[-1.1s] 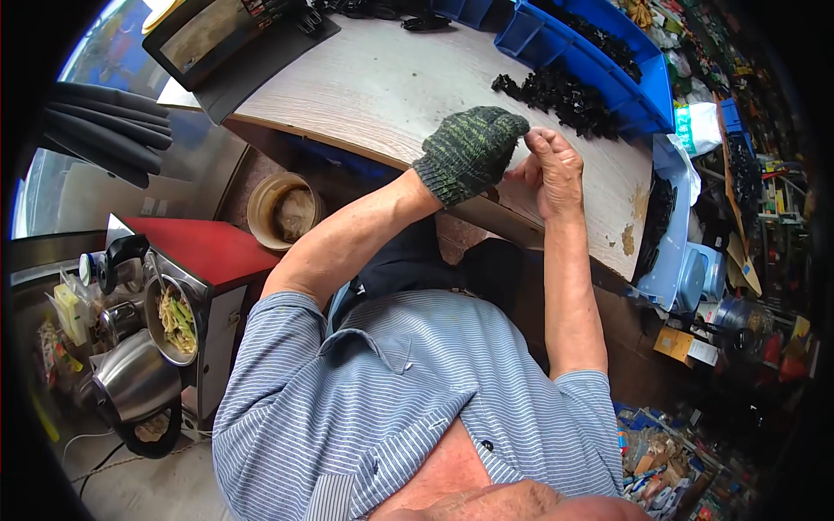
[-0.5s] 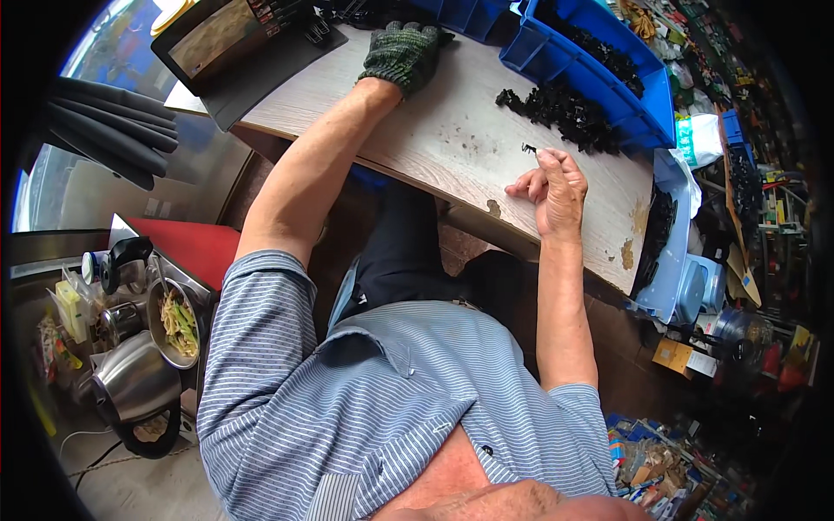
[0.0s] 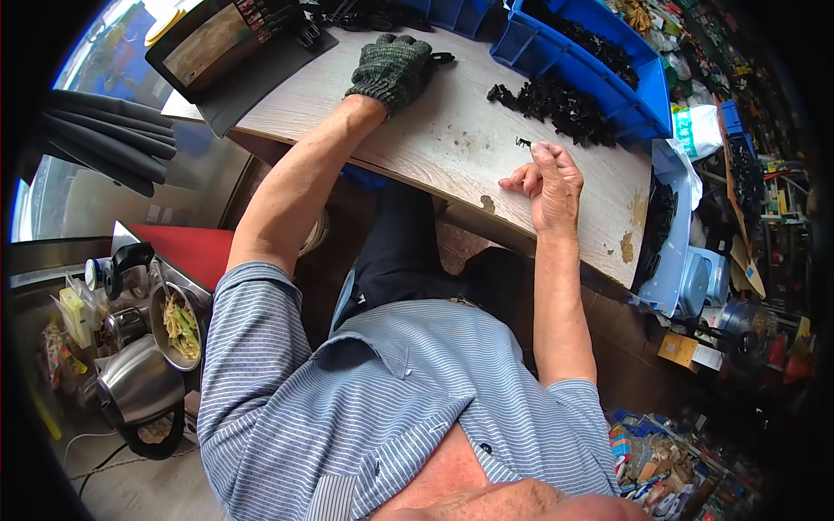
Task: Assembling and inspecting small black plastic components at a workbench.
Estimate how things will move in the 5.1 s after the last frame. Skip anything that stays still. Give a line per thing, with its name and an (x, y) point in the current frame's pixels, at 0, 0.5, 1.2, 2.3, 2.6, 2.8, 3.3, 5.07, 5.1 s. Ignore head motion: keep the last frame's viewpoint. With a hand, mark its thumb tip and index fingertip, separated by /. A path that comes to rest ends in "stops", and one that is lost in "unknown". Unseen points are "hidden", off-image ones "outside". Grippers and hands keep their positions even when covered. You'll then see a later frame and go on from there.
oblong black plastic housing: (439, 60) (524, 149) (523, 157) (619, 167) (671, 216) hidden hidden hidden hidden
small black plastic clip: hidden hidden hidden hidden hidden (501, 102) (498, 109) (515, 146) (515, 146)
left hand: (435, 61)/(428, 52) (516, 159)/(516, 142) (522, 148)/(517, 151) (489, 84)/(505, 76) (485, 97)/(487, 92) (482, 99)/(483, 94) (488, 109)/(492, 111) (449, 48)/(448, 38) (451, 50)/(451, 40)
right hand: (539, 147)/(536, 150) (544, 150)/(538, 148) (534, 148)/(534, 147) (633, 175)/(618, 195) (650, 194)/(639, 201) (611, 173)/(605, 180) (535, 137)/(533, 134) (529, 141)/(526, 145) (530, 141)/(527, 146)

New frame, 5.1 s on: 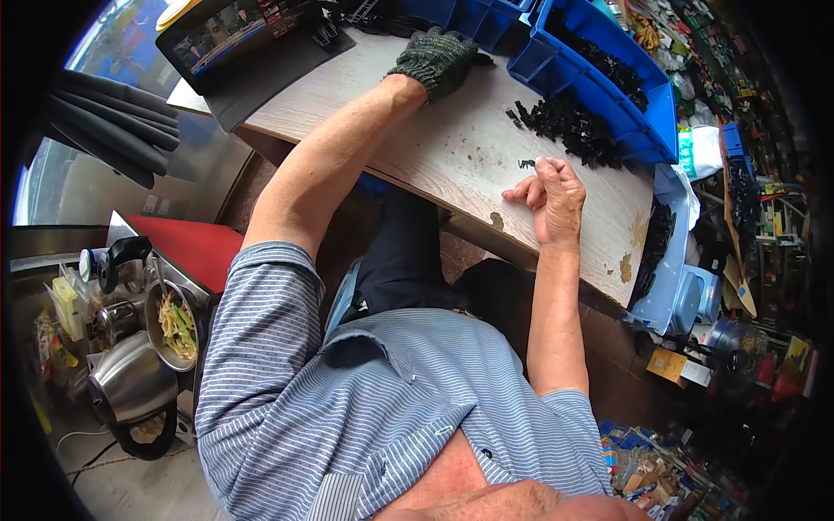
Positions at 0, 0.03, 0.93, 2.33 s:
oblong black plastic housing: (480, 60) (480, 61) (533, 164) (534, 167)
left hand: (466, 59)/(466, 48) (469, 61)/(468, 51) (528, 177)/(526, 158) (522, 144)/(522, 134)
right hand: (542, 160)/(538, 164) (542, 161)/(539, 165) (551, 164)/(549, 163) (555, 167)/(551, 188)

